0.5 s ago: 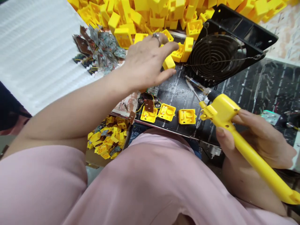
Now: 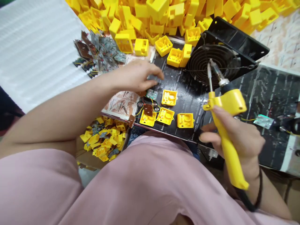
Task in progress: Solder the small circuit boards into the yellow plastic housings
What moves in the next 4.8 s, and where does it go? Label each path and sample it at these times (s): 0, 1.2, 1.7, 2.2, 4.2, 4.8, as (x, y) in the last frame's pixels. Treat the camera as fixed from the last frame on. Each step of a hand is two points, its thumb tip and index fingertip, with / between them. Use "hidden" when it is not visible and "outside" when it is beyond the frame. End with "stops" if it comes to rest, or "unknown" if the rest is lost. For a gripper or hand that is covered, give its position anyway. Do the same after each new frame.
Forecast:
yellow soldering gun: (225, 122) (205, 112) (222, 127) (227, 143) (220, 139) (217, 132)
small green circuit board with wires: (151, 94) (151, 93) (155, 98) (158, 100) (159, 101) hidden
left hand: (156, 85)/(164, 82) (152, 88)/(153, 89) (160, 93)/(157, 95) (162, 102)/(159, 105) (164, 96)/(163, 98) (167, 96)/(163, 99)
right hand: (201, 130)/(206, 111) (187, 116)/(184, 113) (198, 128)/(198, 130) (208, 138)/(226, 122) (199, 134)/(211, 126) unknown

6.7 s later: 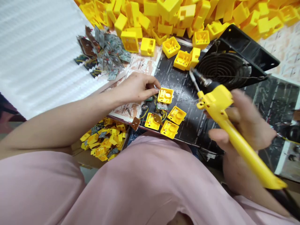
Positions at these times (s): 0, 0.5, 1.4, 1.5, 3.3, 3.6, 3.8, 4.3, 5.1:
yellow soldering gun: (227, 124) (220, 125) (212, 125) (211, 125) hidden (210, 132) (202, 129) (211, 133) (212, 133)
right hand: (200, 131)/(228, 97) (204, 119)/(223, 98) (191, 120)/(194, 118) (191, 120)/(193, 119) unknown

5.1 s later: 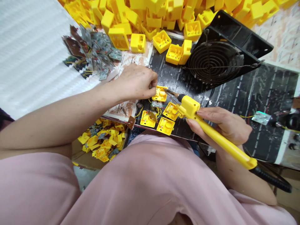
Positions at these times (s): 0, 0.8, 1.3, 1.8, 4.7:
yellow soldering gun: (206, 126) (205, 128) (197, 127) (202, 126) (220, 140)
left hand: (152, 89)/(152, 87) (151, 93)/(150, 95) (151, 92)/(149, 94) (152, 93)/(151, 94) (221, 137)/(225, 158)
right hand: (186, 118)/(194, 118) (185, 124)/(190, 119) (181, 124)/(184, 124) (182, 123)/(183, 121) (189, 163)/(192, 148)

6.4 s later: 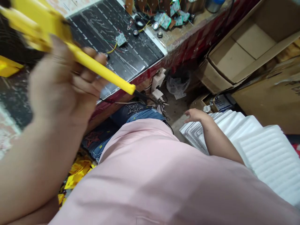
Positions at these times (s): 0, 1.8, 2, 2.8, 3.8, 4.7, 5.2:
yellow soldering gun: hidden hidden hidden (58, 93) (37, 95) outside outside
yellow plastic housing: hidden (52, 105) (45, 113) (41, 119) (41, 116) stops
yellow plastic housing: hidden hidden (67, 106) (68, 106) (57, 107) (16, 111) outside

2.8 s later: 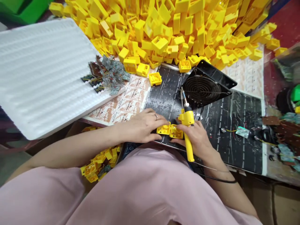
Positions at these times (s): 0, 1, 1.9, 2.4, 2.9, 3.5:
yellow soldering gun: (187, 128) (184, 124) (184, 127) (227, 135) (202, 152) (196, 153)
small green circuit board with wires: hidden hidden (131, 121) (130, 115) (141, 123) (146, 122)
left hand: (161, 131)/(166, 121) (112, 83)/(107, 83) (125, 115)/(129, 112) (136, 113)/(134, 116) (145, 125)/(144, 127) (147, 124)/(144, 126)
right hand: (173, 137)/(176, 127) (169, 136)/(170, 126) (166, 133)/(165, 125) (251, 146)/(231, 121) (188, 150)/(197, 139) (181, 149)/(185, 152)

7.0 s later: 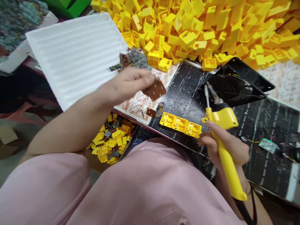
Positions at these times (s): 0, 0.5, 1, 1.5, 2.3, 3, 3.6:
yellow soldering gun: hidden (236, 131) (228, 135) (248, 169) (227, 168) (236, 160) (232, 162)
brown-backed circuit board: (155, 89) (204, 120) (199, 120) hidden hidden hidden hidden
left hand: (166, 88)/(156, 97) (203, 119)/(200, 118) (208, 110)/(199, 115) (171, 120)/(168, 122) (172, 121)/(168, 122) (175, 120)/(168, 123) (174, 116)/(170, 117)

